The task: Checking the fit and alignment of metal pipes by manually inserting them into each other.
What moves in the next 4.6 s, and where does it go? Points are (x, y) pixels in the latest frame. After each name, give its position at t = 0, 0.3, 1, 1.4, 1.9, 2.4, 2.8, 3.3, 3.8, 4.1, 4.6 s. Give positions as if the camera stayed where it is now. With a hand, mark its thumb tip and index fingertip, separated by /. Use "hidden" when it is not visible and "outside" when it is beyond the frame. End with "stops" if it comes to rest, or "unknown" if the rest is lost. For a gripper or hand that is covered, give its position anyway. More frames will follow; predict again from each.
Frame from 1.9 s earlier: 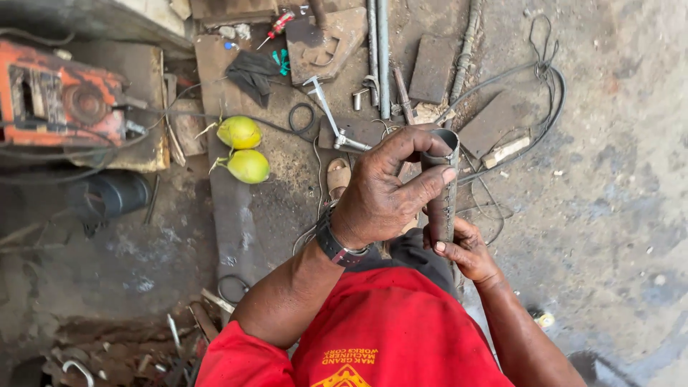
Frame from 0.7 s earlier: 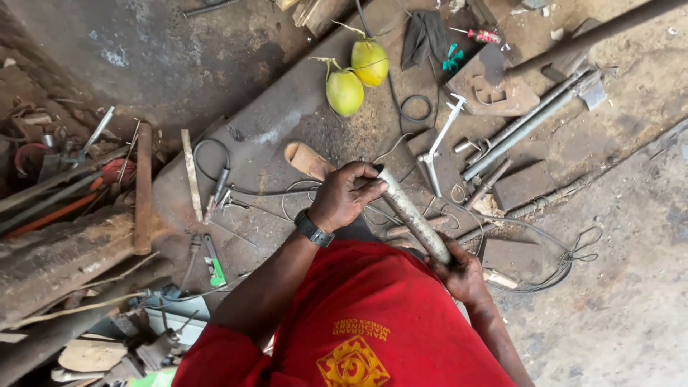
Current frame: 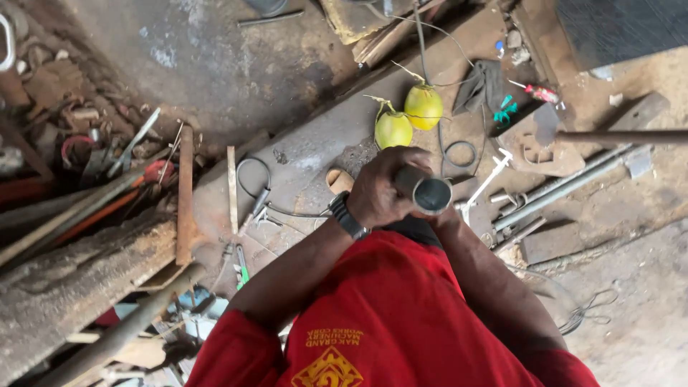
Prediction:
short welded steel pipe: (421, 188) (343, 102) (255, 205) (192, 144) (229, 71) (281, 91) (308, 71) (358, 122) (385, 205) (400, 242) (410, 376)
left hand: (436, 191)/(428, 156) (372, 107)/(353, 102) (263, 184)/(257, 204) (205, 148)/(210, 143) (242, 81)/(244, 70) (278, 103)/(286, 84) (291, 88)/(304, 69) (345, 128)/(352, 110) (374, 196)/(376, 205) (389, 233)/(394, 233) (401, 359)/(415, 361)
right hand: (394, 204)/(397, 175) (394, 179)/(395, 153) (465, 182)/(473, 184) (363, 191)/(371, 191) (270, 236)/(278, 225) (229, 252)/(234, 253) (238, 232)/(240, 232) (241, 226)/(257, 224) (255, 240)/(257, 239) (253, 236)/(253, 231) (344, 335)/(345, 331)

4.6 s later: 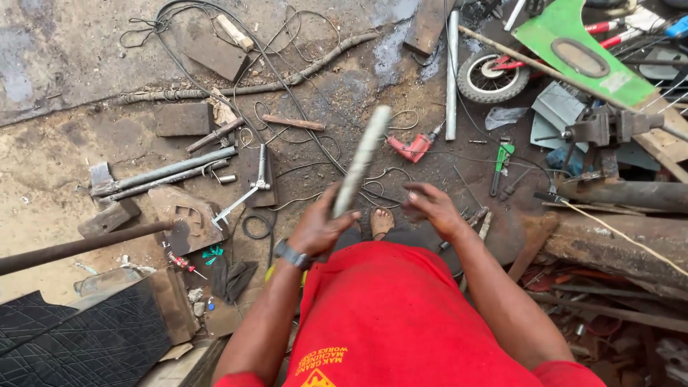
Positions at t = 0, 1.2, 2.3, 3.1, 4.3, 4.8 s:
short welded steel pipe: (355, 177) hidden (433, 108) outside hidden hidden
left hand: (359, 216)/(345, 183) (270, 199)/(266, 196) outside outside outside outside
right hand: (411, 196)/(409, 184) (420, 227)/(427, 226) (424, 91)/(432, 113) outside unknown

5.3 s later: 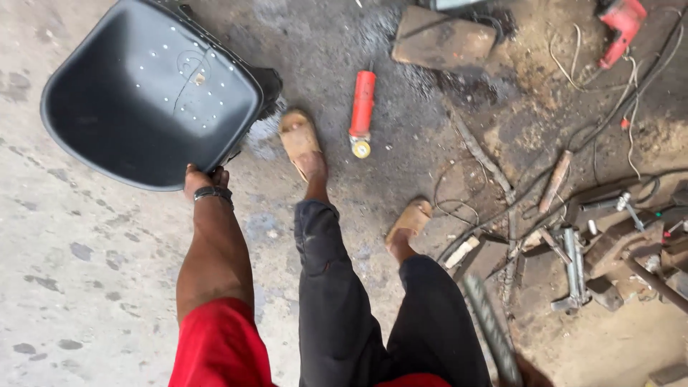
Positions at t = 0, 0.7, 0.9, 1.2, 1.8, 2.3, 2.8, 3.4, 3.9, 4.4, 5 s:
short welded steel pipe: (492, 331) (565, 265) (575, 281) (568, 332) (604, 344) (579, 308) (545, 170) (555, 82) (576, 144) (574, 156) (580, 156)
dark grey plastic chair: (154, 95) (300, 221) (371, 178) stops
red angle grinder: (362, 111) (362, 111) (362, 111) (362, 111) (362, 111) (362, 111) (362, 111) (362, 111) (363, 104) (424, 69) (454, 41)
left hand: (191, 163)/(201, 171) (328, 271)/(331, 276) (365, 305)/(363, 296) (380, 346)/(361, 336) (371, 356)/(360, 344) outside/(420, 338) (343, 311)/(357, 302) (361, 131)/(332, 129) (376, 125)/(361, 117) (419, 95)/(405, 76) (434, 56)/(435, 38)
right hand: (498, 376)/(511, 350) (576, 267)/(551, 276) (576, 296)/(565, 288) (564, 361)/(561, 321) (600, 362)/(601, 335) (569, 314)/(570, 310) (535, 205)/(540, 179) (543, 96)/(551, 87) (576, 142)/(573, 132) (578, 151)/(599, 143) (581, 151)/(602, 143)

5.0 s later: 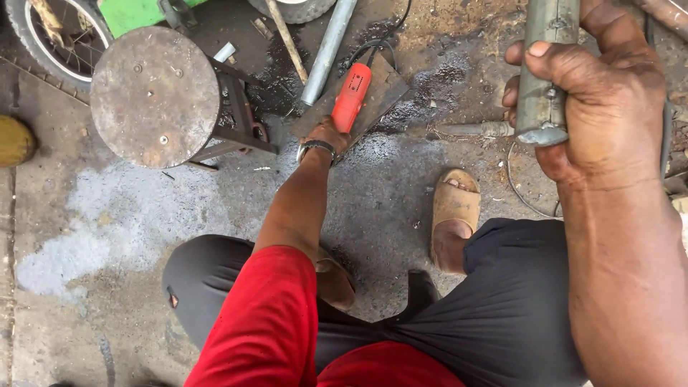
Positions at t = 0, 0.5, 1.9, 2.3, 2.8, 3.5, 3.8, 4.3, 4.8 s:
short welded steel pipe: (548, 56) (448, 71) (257, 189) (224, 190) (226, 173) (258, 180) (268, 179) (270, 173) (266, 151)
left hand: (344, 137)/(333, 125) (317, 82)/(338, 78) (298, 207)/(269, 169) (142, 168)/(185, 156) (237, 175)/(245, 149) (258, 165)/(256, 164) (268, 166)/(264, 165) (264, 156)/(268, 161) (273, 154)/(250, 134)
right hand: (533, 54)/outside (424, 105)/(454, 23) (361, 215)/(352, 167) (322, 268)/(316, 216) (292, 263)/(317, 241) (322, 267)/(301, 204) (325, 252)/(320, 210) (330, 243)/(324, 200) (354, 239)/(341, 198)

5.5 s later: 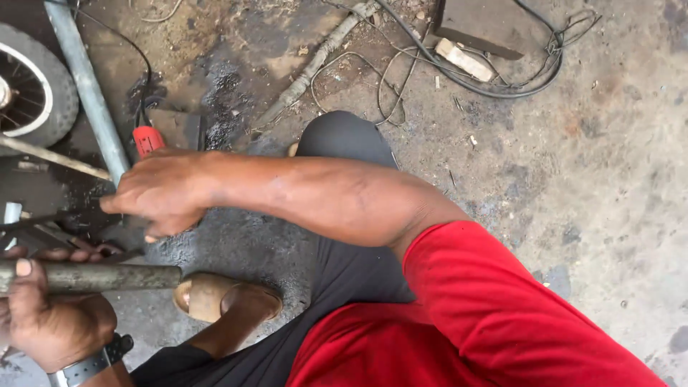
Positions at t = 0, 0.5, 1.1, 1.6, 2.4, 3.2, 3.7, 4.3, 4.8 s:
short welded steel pipe: (75, 277) outside outside (118, 57) outside outside outside hidden outside
left hand: (34, 265)/(29, 255) outside (25, 279)/(35, 248) (144, 254)/(135, 217) outside outside unknown
right hand: (151, 241)/(101, 205) (108, 277)/(41, 217) (132, 269)/(101, 245) (161, 100)/(152, 79) outside outside outside unknown

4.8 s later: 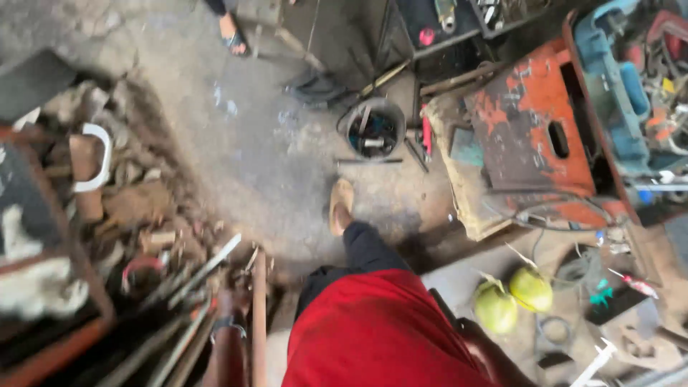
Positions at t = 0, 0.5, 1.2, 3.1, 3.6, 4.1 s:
short welded steel pipe: (449, 315) (367, 176) (252, 75) outside stops
left hand: (249, 276)/(238, 261) (272, 66)/(267, 58) outside unknown
right hand: (453, 326)/(450, 328) (358, 170)/(365, 169) (244, 70)/(259, 72) outside outside outside

